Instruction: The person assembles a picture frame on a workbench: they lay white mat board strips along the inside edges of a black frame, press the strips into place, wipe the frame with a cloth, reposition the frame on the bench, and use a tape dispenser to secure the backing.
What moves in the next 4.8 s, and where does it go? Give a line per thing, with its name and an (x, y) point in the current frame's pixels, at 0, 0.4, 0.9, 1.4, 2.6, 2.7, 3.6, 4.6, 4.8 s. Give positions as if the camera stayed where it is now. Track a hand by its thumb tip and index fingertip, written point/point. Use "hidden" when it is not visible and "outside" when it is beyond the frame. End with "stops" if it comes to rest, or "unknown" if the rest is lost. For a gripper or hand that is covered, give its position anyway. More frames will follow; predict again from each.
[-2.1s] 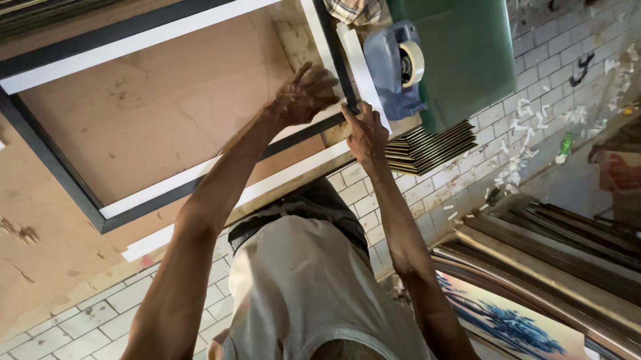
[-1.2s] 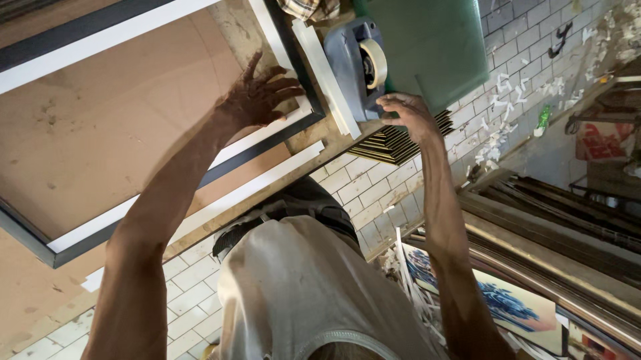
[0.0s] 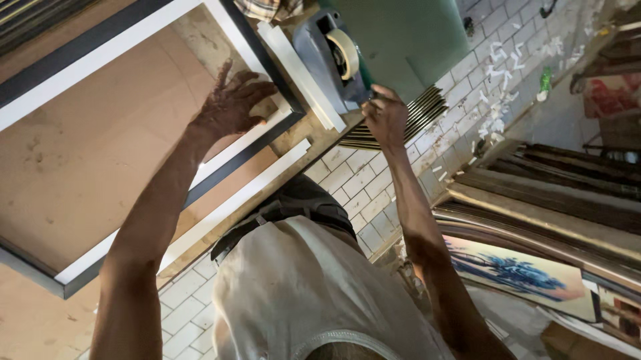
left hand: (267, 125)/(276, 90) (271, 127)/(279, 88) (278, 129)/(286, 94) (285, 128)/(294, 110) (249, 87)/(270, 72) (243, 70)/(270, 60) (289, 120)/(292, 93) (291, 116)/(305, 114) (291, 130)/(299, 119)
right hand: (367, 104)/(367, 104) (351, 139)/(350, 131) (297, 122)/(296, 125) (302, 122)/(302, 126) (313, 124)/(307, 128) (329, 124)/(326, 126) (311, 132)/(323, 90) (308, 121)/(317, 100) (308, 122)/(318, 100)

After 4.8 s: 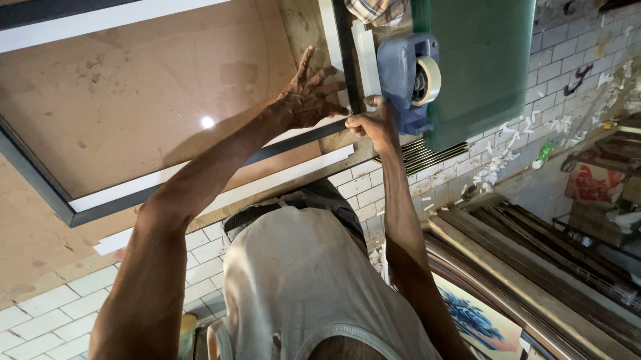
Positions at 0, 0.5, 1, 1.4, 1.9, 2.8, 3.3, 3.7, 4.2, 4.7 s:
short white mat board strip: (367, 72) (367, 72) (367, 72) (367, 72) (367, 72) (367, 72) (367, 72) (367, 72) (367, 72) (367, 88)
left hand: (335, 123)/(344, 115) (333, 120)/(350, 113) (326, 125)/(346, 115) (325, 131)/(351, 115) (338, 130)/(357, 118) (336, 145)/(348, 124) (337, 154)/(355, 139) (338, 155)/(355, 138) (351, 170)/(367, 152) (335, 165)/(354, 149)
right hand: (351, 121)/(367, 102) (370, 139)/(380, 124) (368, 164)/(369, 155) (367, 168)/(367, 158) (386, 161)/(387, 153) (425, 121)/(424, 115) (417, 136)/(418, 133) (415, 137)/(416, 132) (410, 135)/(412, 139) (381, 147)/(398, 140)

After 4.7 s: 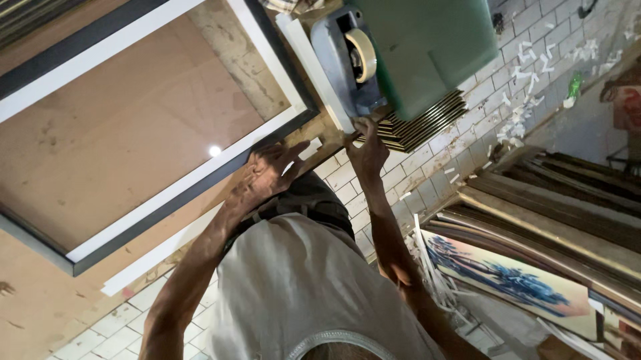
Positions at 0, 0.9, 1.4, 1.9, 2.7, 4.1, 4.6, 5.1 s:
short white mat board strip: (317, 74) (340, 105) (282, 142) (231, 157) (51, 199) (32, 197) (47, 185) (41, 191)
left hand: (297, 161)/(307, 141) (336, 156)/(339, 140) (280, 184)/(280, 177) (244, 195)/(238, 195) (46, 204)/(8, 190) outside outside/(13, 143) (5, 161)/outside
right hand: (350, 131)/(363, 119) (348, 179)/(354, 159) (302, 167)/(308, 131) (206, 116)/(205, 53) outside (43, 156)/outside (53, 105)/outside (1, 123)/outside

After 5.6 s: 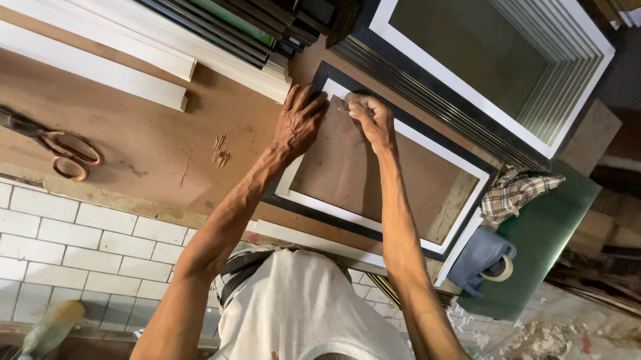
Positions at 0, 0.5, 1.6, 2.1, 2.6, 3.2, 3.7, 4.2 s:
short white mat board strip: (303, 146) (306, 143) (308, 141) (306, 142) (305, 142) (304, 142) (296, 137) (293, 133)
left hand: (318, 114)/(327, 101) (320, 112)/(329, 97) (322, 114)/(330, 99) (323, 115)/(329, 98) (323, 116)/(328, 100) (323, 114)/(328, 99) (312, 114)/(317, 101) (280, 178)/(275, 161)
right hand: (351, 106)/(351, 103) (349, 103)/(350, 100) (340, 88)/(346, 83) (344, 96)/(353, 76) (351, 112)/(338, 86) (350, 108)/(341, 75) (400, 225)/(409, 211) (464, 300)/(466, 293)

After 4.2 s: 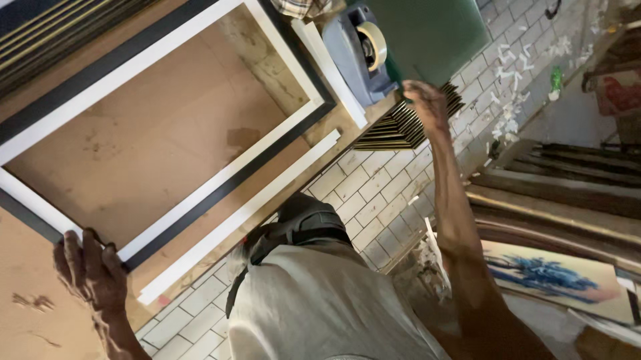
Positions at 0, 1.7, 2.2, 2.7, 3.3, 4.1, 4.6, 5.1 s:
short white mat board strip: (52, 215) (43, 209) (66, 194) (67, 206) (111, 199) (93, 209) (97, 207) (84, 213)
left hand: (105, 248)/(92, 239) (109, 255)/(102, 240) (128, 243)/(124, 237) (126, 253)/(135, 244) (142, 243)/(152, 233) (132, 254)/(140, 248) (132, 256)/(145, 250) (132, 263)/(140, 259)
right hand: (408, 92)/(407, 82) (361, 146)/(357, 137) (225, 236)/(224, 210) (175, 256)/(183, 218) (182, 251)/(188, 219) (184, 249)/(184, 224) (177, 248)/(178, 223) (168, 252)/(174, 227)

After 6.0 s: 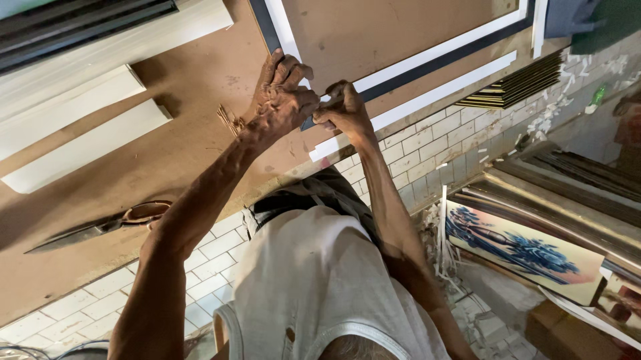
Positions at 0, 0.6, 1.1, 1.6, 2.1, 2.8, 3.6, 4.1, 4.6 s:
short white mat board strip: (285, 40) (283, 38) (280, 33) (280, 34) (278, 31) (274, 5) (249, 3) (251, 36) (251, 29)
left hand: (314, 105)/(310, 106) (309, 112)/(312, 101) (307, 107)/(309, 98) (315, 107)/(307, 98) (311, 106)/(307, 94) (320, 89)/(309, 59) (302, 74)/(279, 52) (301, 78)/(278, 67) (309, 76)/(298, 82)
right hand: (318, 116)/(330, 94) (357, 154)/(363, 145) (351, 159)/(354, 153) (354, 156)/(356, 151) (355, 154)/(358, 148) (348, 94)/(347, 87) (294, 53)/(288, 45) (248, 71)/(242, 62) (252, 61)/(246, 52)

